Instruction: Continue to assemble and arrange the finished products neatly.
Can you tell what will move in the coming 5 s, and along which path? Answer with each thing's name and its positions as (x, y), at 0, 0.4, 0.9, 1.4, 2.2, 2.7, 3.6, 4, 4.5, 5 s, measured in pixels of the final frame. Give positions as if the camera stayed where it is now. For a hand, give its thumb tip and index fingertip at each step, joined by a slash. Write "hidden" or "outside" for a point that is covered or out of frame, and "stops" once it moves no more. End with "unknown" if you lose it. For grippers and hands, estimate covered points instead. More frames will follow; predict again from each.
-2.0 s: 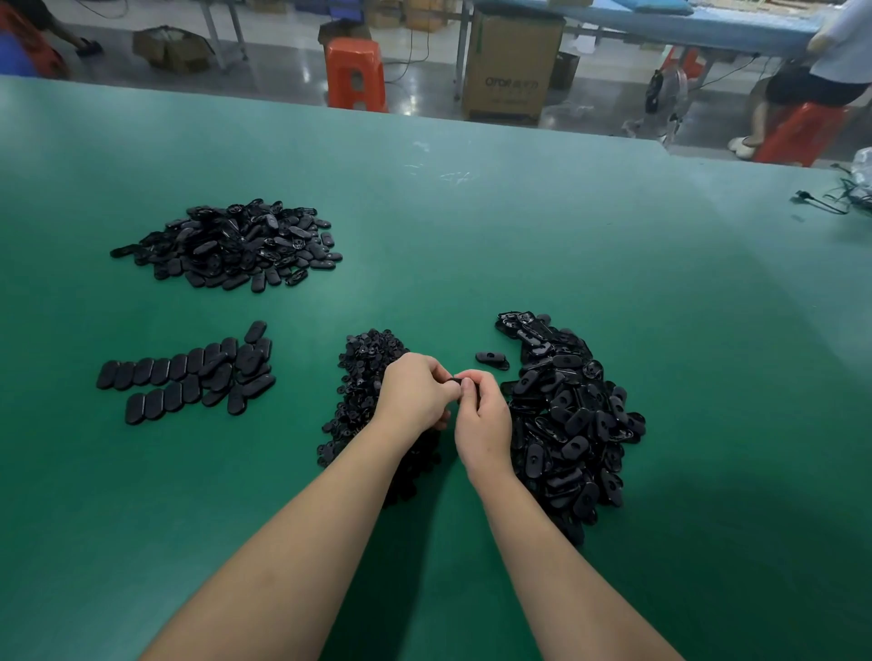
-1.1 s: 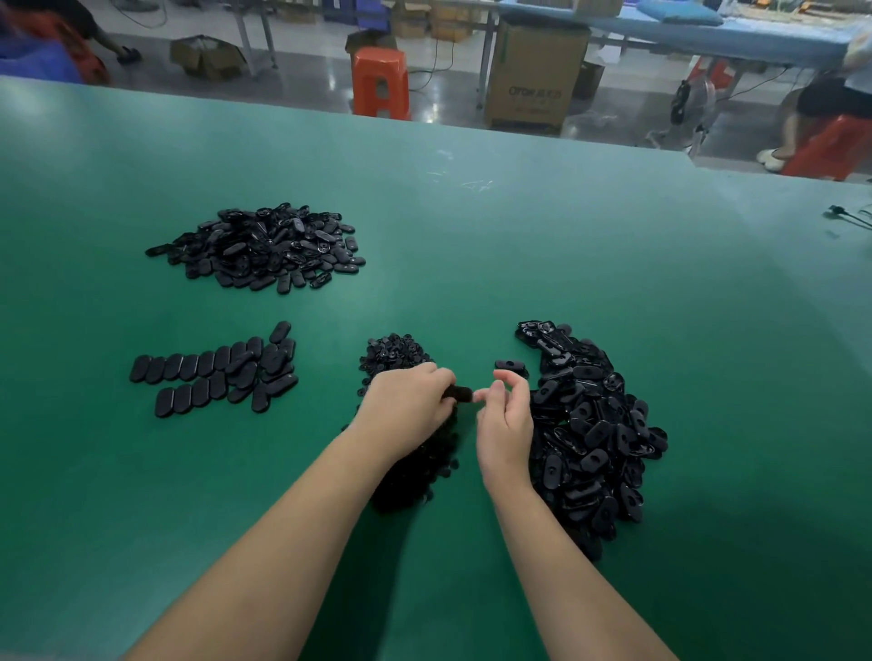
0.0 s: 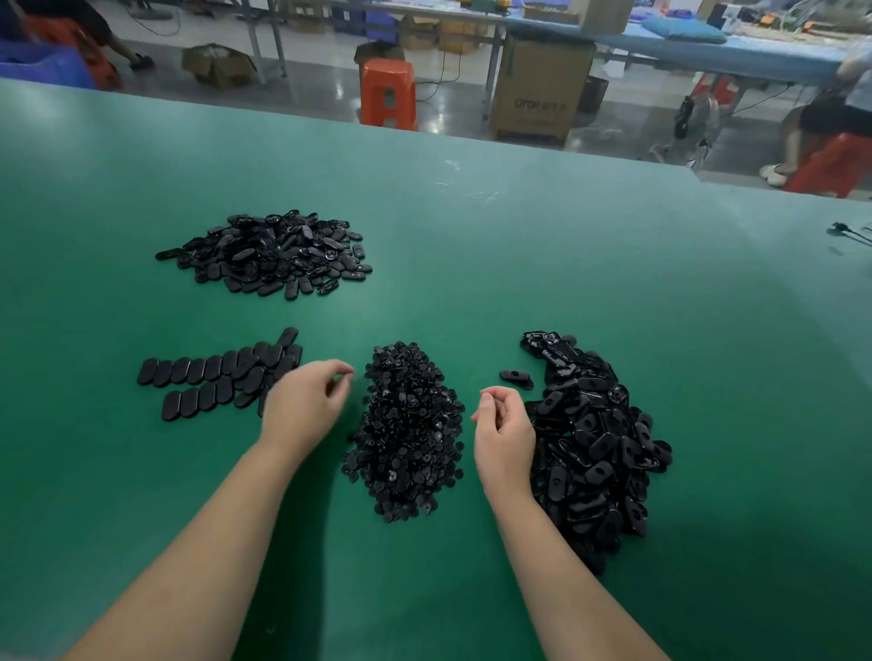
black oval plastic shell: (514, 376) (514, 376) (509, 375) (507, 376) (482, 402) (491, 404) (485, 404) (488, 401) stops
small black plastic button: hidden hidden hidden hidden (356, 379) (349, 373) (352, 373) (453, 370) (481, 396) hidden
left hand: (345, 375)/(351, 371) (355, 385)/(363, 372) (355, 384)/(360, 366) (359, 377)/(367, 371) (354, 377)/(354, 377) (341, 377)/(348, 369) (347, 372)/(352, 371) (451, 375)/(458, 364) (474, 398)/(479, 396) (480, 397)/(484, 399)
right hand: (486, 396)/(479, 400) (487, 401)/(479, 399) (515, 387)/(515, 361) (511, 374)/(515, 371) (487, 413)/(490, 386) (491, 411)/(497, 387) (496, 405)/(493, 405) (499, 401)/(492, 389) (500, 403)/(491, 394) (499, 406)/(488, 396)

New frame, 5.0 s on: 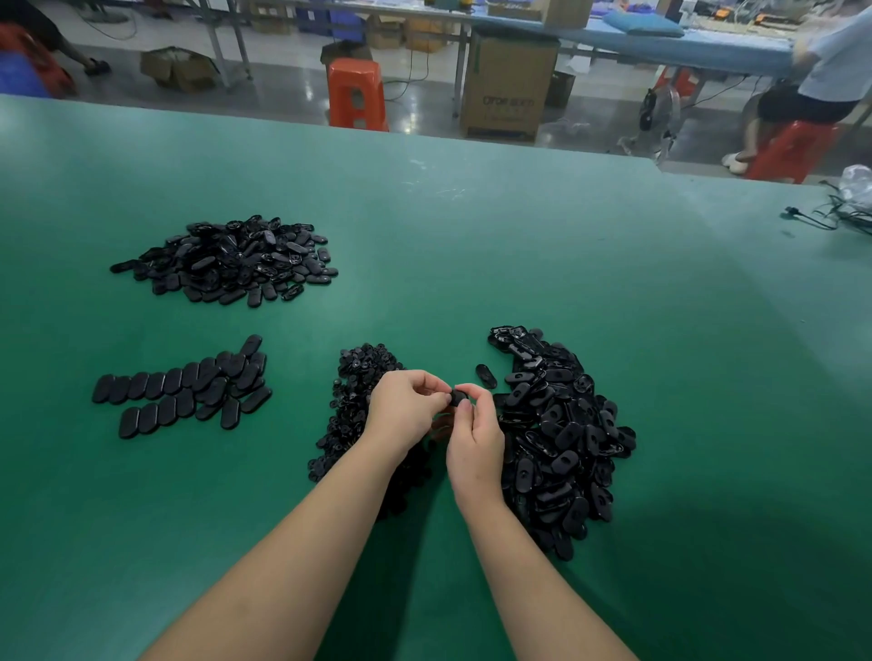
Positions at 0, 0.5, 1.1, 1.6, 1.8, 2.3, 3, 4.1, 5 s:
left hand: (445, 395)/(450, 397) (452, 398)/(446, 391) (444, 402)/(446, 402) (443, 393)/(451, 388) (450, 395)/(453, 395) (427, 384)/(435, 378) (444, 397)/(446, 399) (439, 401)/(455, 395) (445, 402)/(449, 401)

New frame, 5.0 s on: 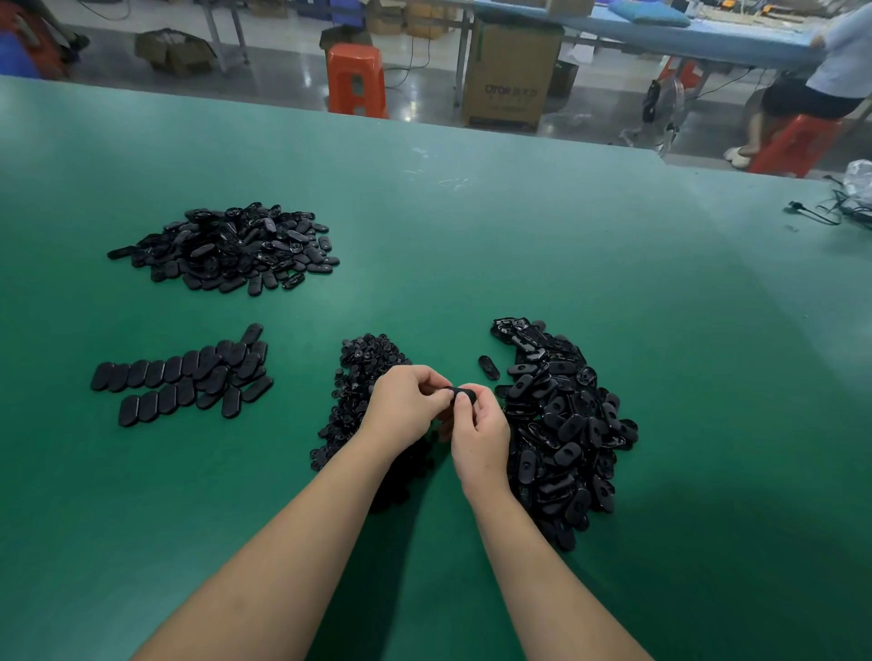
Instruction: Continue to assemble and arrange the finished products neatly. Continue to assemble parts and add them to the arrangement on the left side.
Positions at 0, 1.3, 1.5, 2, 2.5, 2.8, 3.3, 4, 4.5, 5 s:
black oval plastic shell: (462, 394) (454, 390) (424, 378) (170, 388) (175, 372) stops
black oval plastic shell: (489, 367) (489, 367) (489, 367) (489, 367) (489, 367) (489, 367) (474, 373) (454, 383) (451, 387) (446, 391)
small black plastic button: hidden hidden hidden hidden hidden hidden (338, 376) (327, 387) (328, 389) (306, 385)
left hand: (449, 393)/(453, 392) (440, 390)/(452, 371) (414, 388)/(413, 370) (185, 380)/(172, 377) (246, 374)/(251, 364) (306, 391)/(313, 387) (303, 393)/(330, 371) (307, 396)/(323, 386) (318, 390)/(320, 387) (296, 384)/(302, 390)
right hand: (461, 396)/(453, 397) (460, 391)/(451, 397) (462, 388)/(451, 389) (455, 392)/(444, 398) (453, 393)/(443, 402) (446, 397)/(434, 404) (469, 373)/(478, 366) (457, 386)/(452, 378) (451, 382)/(451, 381) (452, 395)/(450, 375)

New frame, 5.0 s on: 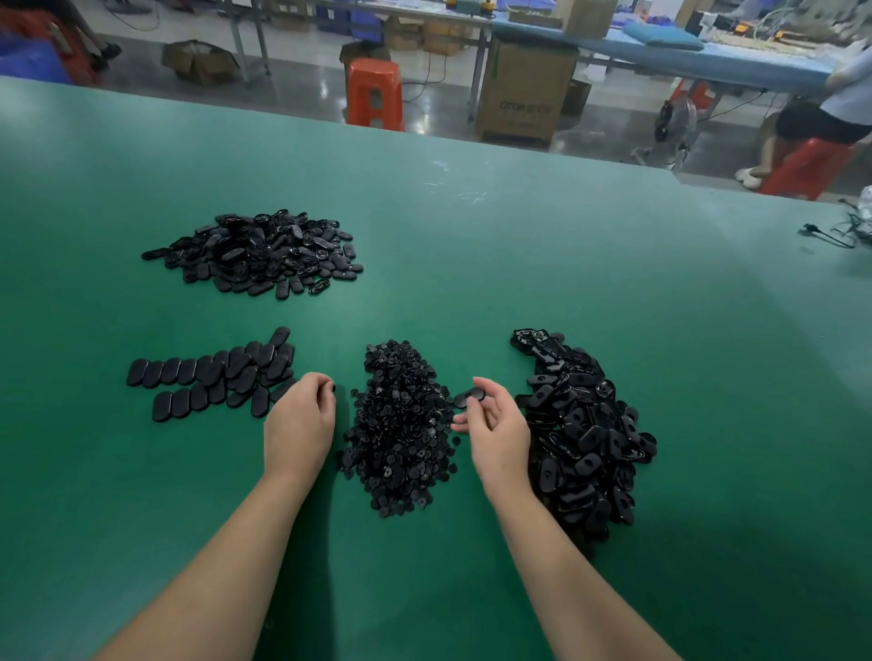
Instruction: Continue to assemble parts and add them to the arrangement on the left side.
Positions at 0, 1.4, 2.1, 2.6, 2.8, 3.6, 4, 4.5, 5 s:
small black plastic button: (332, 387) (463, 377) (472, 393) hidden hidden hidden hidden hidden hidden
left hand: (323, 386)/(328, 392) (455, 378)/(465, 379) (465, 393)/(477, 387) (457, 397)/(464, 396) (462, 394)/(469, 396) (471, 390)/(465, 381) (472, 395)/(470, 395) stops
right hand: (474, 402)/(473, 383) (482, 397)/(481, 398) (489, 395)/(475, 401) (486, 400)/(482, 395) (485, 401)/(481, 399) (484, 400)/(478, 398) (478, 400)/(475, 394) (482, 401)/(478, 390) (485, 397)/(485, 394)

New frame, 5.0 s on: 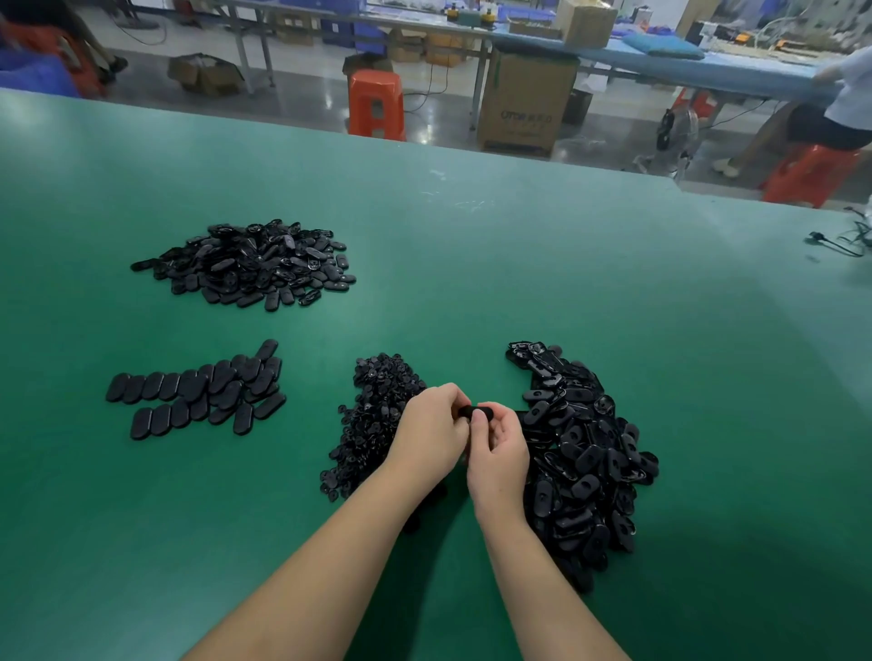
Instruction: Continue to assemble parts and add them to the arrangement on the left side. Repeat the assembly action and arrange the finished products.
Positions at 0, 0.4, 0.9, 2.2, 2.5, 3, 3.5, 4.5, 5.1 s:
black oval plastic shell: (477, 413) (475, 412) (477, 412) (183, 391) (197, 384) stops
black oval plastic shell: hidden hidden hidden hidden hidden hidden (532, 396) (482, 419) (477, 425)
left hand: (459, 413)/(467, 410) (458, 409)/(466, 400) (462, 410)/(470, 401) (196, 385)/(174, 379) (248, 386)/(250, 376) (325, 405)/(333, 412) (326, 406)/(332, 413) (325, 409)/(336, 407) (330, 411)/(341, 404)
right hand: (477, 414)/(477, 410) (478, 412)/(475, 412) (480, 413)/(477, 411) (472, 414)/(458, 423) (468, 413)/(456, 424) (453, 424)/(444, 427) (551, 407)/(525, 391) (494, 417)/(482, 402) (486, 432)/(483, 411)

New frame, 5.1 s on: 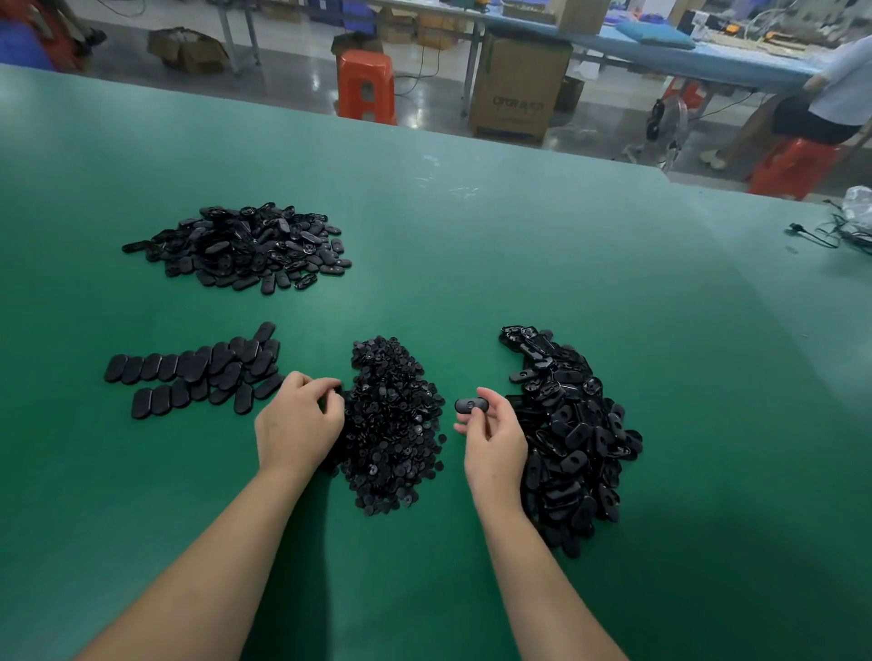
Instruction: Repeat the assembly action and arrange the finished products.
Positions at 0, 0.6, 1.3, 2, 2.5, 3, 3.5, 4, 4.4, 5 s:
small black plastic button: (338, 390) (336, 390) (412, 370) (444, 397) hidden hidden hidden hidden hidden hidden
left hand: (329, 392)/(339, 385) (331, 390)/(330, 392) (406, 376)/(414, 363) (435, 404)/(441, 395) (443, 406)/(451, 405) (454, 406)/(454, 406) (459, 409)/(459, 409) (456, 413)/(456, 415) (465, 411)/(463, 414) (455, 413)/(469, 398)
right hand: (480, 411)/(478, 392) (475, 416)/(472, 406) (472, 414)/(470, 408) (471, 414)/(463, 400) (470, 414)/(462, 400) (472, 415)/(464, 403) (476, 414)/(472, 406) stops

